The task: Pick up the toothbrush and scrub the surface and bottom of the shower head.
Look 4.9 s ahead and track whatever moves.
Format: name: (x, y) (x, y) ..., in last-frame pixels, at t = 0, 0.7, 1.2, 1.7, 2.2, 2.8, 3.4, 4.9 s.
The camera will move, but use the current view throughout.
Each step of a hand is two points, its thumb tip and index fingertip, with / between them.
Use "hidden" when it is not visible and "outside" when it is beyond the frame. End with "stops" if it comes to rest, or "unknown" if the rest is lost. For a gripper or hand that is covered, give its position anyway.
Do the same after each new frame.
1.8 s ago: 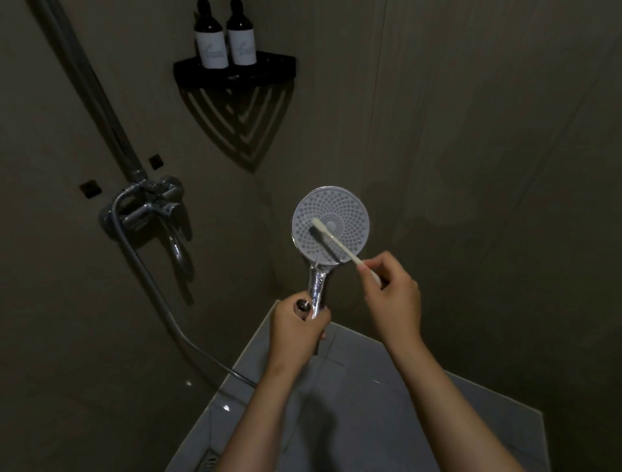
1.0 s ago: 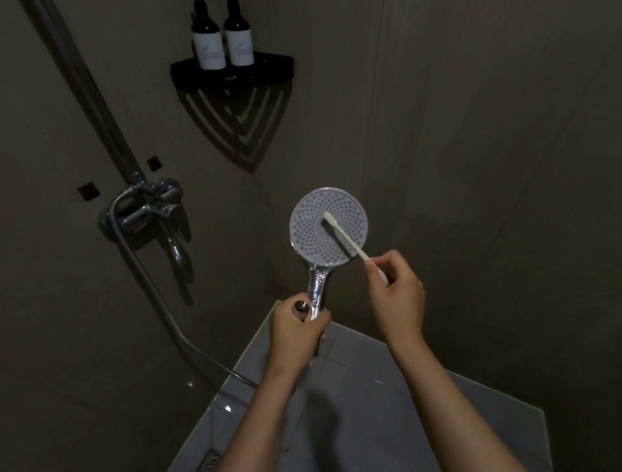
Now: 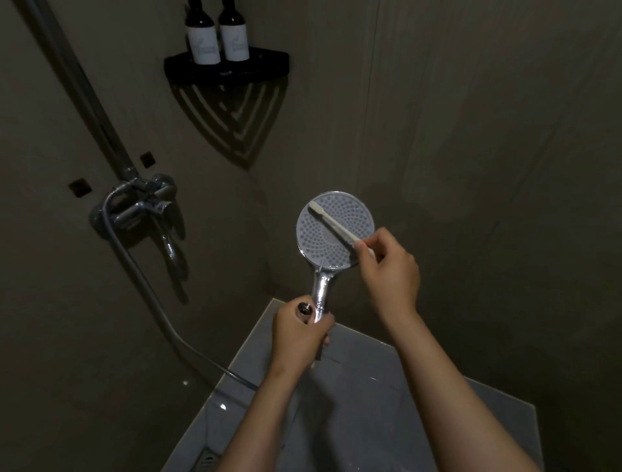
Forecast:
round chrome shower head: (333, 243) (332, 243) (322, 237) (320, 235) (321, 237) (322, 240) (318, 239) (299, 248)
white toothbrush: (342, 229) (352, 216) (352, 236) (356, 225) (377, 214) (357, 242) (357, 256) (347, 335)
left hand: (326, 318)/(320, 323) (326, 316)/(318, 321) (319, 310)/(311, 316) (318, 309)/(310, 315) (317, 312)/(309, 318) (317, 314)/(311, 319) (318, 310)/(308, 318) (330, 309)/(306, 314)
right hand: (359, 240)/(364, 252) (366, 227)/(372, 238) (366, 247)/(372, 259) (369, 237)/(375, 250) (389, 226)/(392, 239) (369, 253)/(375, 267) (372, 265)/(380, 280) (365, 323)/(392, 324)

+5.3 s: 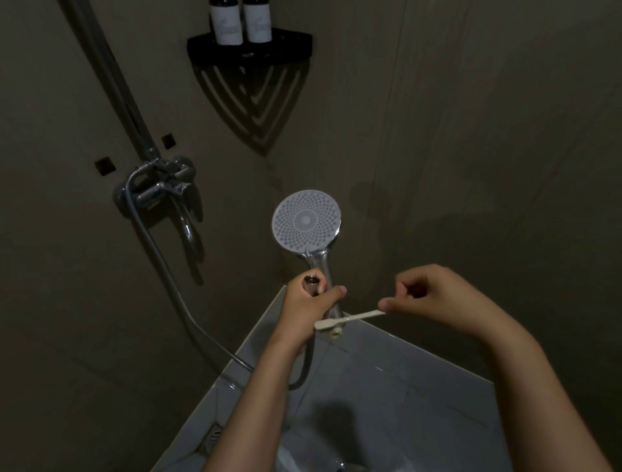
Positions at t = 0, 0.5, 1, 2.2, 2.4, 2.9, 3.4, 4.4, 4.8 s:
round chrome shower head: (308, 233) (281, 245) (274, 246) (307, 275) (308, 273) (295, 274) (306, 281) (326, 268) (301, 267)
white toothbrush: (357, 316) (362, 291) (360, 283) (365, 277) (353, 282) (340, 275) (353, 296) (370, 295) (371, 297)
left hand: (342, 288)/(318, 295) (316, 259)/(316, 267) (309, 259)/(307, 264) (310, 256)/(315, 265) (313, 256)/(317, 264) (297, 255)/(302, 256) (320, 262)/(318, 270) (343, 281)/(339, 288) (335, 277)/(327, 281)
right hand: (383, 306)/(402, 306) (388, 290)/(406, 309) (386, 280)/(408, 298) (390, 279)/(409, 286) (376, 282)/(393, 283) (365, 279)/(373, 302) (372, 292)/(384, 303) (391, 297)/(404, 284) (392, 295)/(410, 294)

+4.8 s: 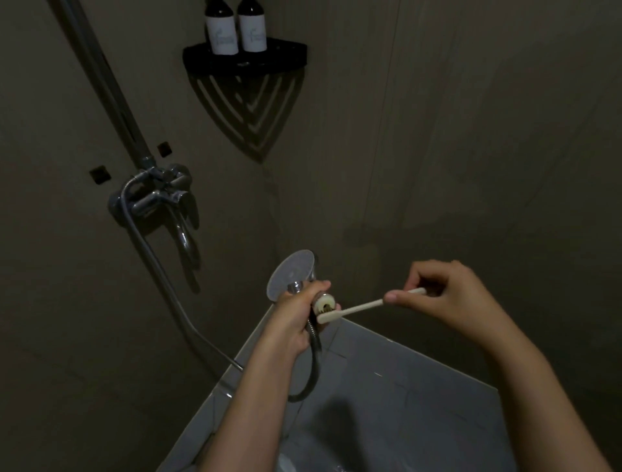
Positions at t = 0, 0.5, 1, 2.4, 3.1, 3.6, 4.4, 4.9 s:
round chrome shower head: (298, 274) (294, 274) (296, 277) (350, 210) (379, 222) (383, 224) stops
white toothbrush: (369, 305) (371, 288) (366, 297) (386, 234) (374, 210) (434, 195) (436, 209) (449, 212)
left hand: (333, 284)/(325, 288) (329, 284)/(327, 288) (333, 286)/(328, 291) (359, 303)/(353, 313) (369, 309)/(366, 318) (372, 312)/(369, 319) (371, 311)/(364, 322) (370, 309)/(361, 322)
right hand: (390, 302)/(408, 301) (392, 287)/(409, 289) (384, 295)/(400, 296) (410, 258)/(402, 262) (396, 229)/(394, 226) (449, 212)/(450, 219) (447, 228)/(449, 235) (464, 230)/(465, 238)

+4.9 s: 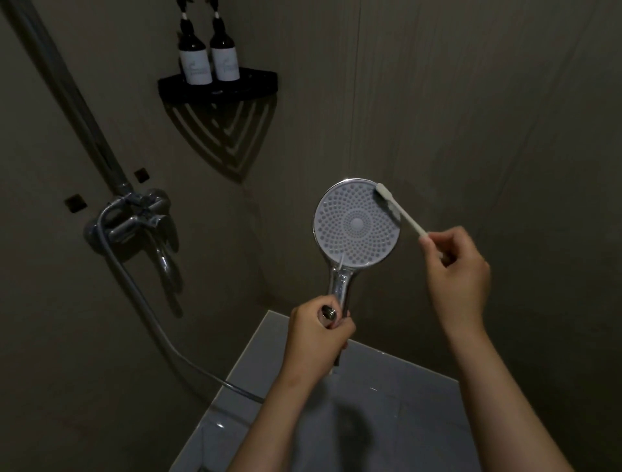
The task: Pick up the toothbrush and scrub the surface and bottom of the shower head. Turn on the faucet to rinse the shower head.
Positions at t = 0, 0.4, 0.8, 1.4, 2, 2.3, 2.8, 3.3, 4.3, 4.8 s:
round chrome shower head: (355, 237) (344, 237) (337, 239) (331, 242) (328, 238) (324, 240) (316, 252) (264, 275) (198, 310) (190, 303)
white toothbrush: (410, 221) (359, 254) (400, 239) (403, 245) (421, 241) (427, 235) (394, 246) (330, 259) (210, 265) (198, 248)
flexible metal shower hose: (177, 353) (177, 354) (179, 350) (177, 354) (184, 347) (189, 349) (208, 343) (189, 332) (145, 315) (144, 314)
left hand: (346, 317)/(336, 330) (343, 316)/(331, 332) (337, 319)/(325, 331) (335, 321)/(323, 332) (334, 318)/(322, 329) (333, 316)/(322, 325) (332, 324)/(323, 332) (292, 334)/(275, 323) (213, 347)/(195, 328) (208, 335)/(189, 317)
right hand: (425, 237)/(426, 243) (380, 268)/(385, 270) (415, 260)/(416, 265) (420, 264)/(422, 271) (438, 258)/(441, 267) (441, 253)/(441, 260) (407, 261)/(409, 269) (342, 272)/(343, 278) (208, 277)/(199, 276) (195, 251)/(190, 250)

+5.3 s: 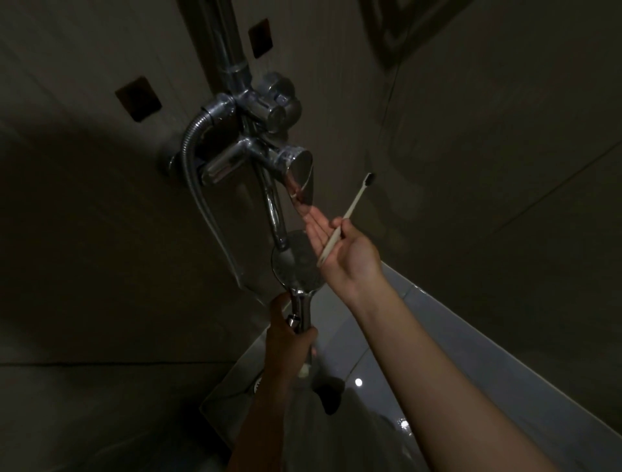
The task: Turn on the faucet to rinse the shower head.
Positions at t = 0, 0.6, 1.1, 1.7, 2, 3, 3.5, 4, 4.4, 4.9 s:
round chrome shower head: (297, 271) (298, 270) (298, 269) (299, 271) (302, 274) (284, 286) (284, 267) (305, 253) (301, 268) (297, 288)
white toothbrush: (347, 216) (343, 212) (345, 210) (348, 209) (375, 238) (377, 259) (392, 253) (410, 242) (394, 249) (389, 273)
flexible metal shower hose: (236, 277) (235, 279) (236, 281) (235, 281) (235, 283) (234, 291) (234, 285) (235, 277) (237, 284) (235, 298)
left hand: (314, 330)/(289, 294) (304, 333)/(290, 293) (301, 331)/(287, 292) (303, 331)/(287, 293) (303, 334)/(288, 295) (291, 351)/(276, 322) (291, 326)/(268, 290) (307, 309)/(292, 273) (304, 329)/(288, 292) (301, 348)/(285, 318)
right hand: (341, 221)/(334, 223) (338, 214)/(330, 220) (339, 213)/(329, 219) (342, 215)/(333, 218) (367, 241)/(358, 243) (367, 264)/(356, 267) (380, 258)/(372, 260) (398, 248)/(390, 248) (383, 255)/(376, 256) (382, 276)/(372, 279)

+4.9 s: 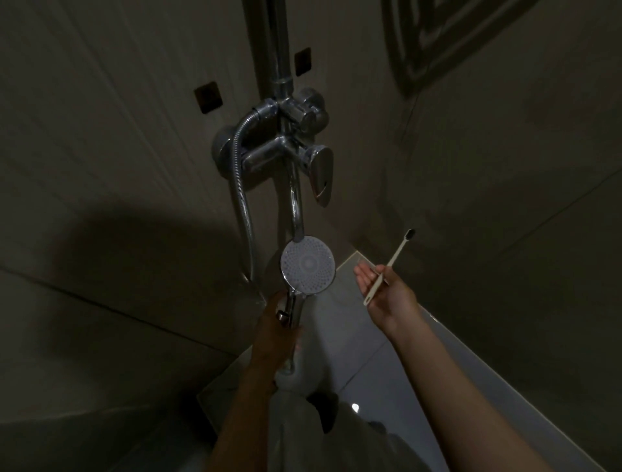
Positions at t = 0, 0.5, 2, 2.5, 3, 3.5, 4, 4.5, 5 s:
round chrome shower head: (306, 274) (309, 253) (304, 265) (298, 263) (297, 257) (293, 254) (295, 253) (292, 257) (292, 270)
white toothbrush: (389, 266) (395, 260) (308, 271) (300, 282) (311, 272) (316, 270) (317, 274) (338, 267) (358, 267)
left hand: (304, 327)/(293, 301) (310, 303)/(297, 270) (298, 319)/(288, 283) (296, 316)/(284, 280) (294, 307)/(283, 273) (294, 304)/(281, 271) (296, 305)/(282, 273) (294, 310)/(280, 277) (286, 329)/(278, 311)
right hand: (383, 269)/(373, 269) (387, 263)/(380, 262) (323, 282)/(320, 285) (319, 293)/(317, 296) (327, 285)/(324, 287) (332, 282)/(331, 285) (334, 284)/(334, 291) (353, 280)/(351, 285) (366, 282)/(365, 288)

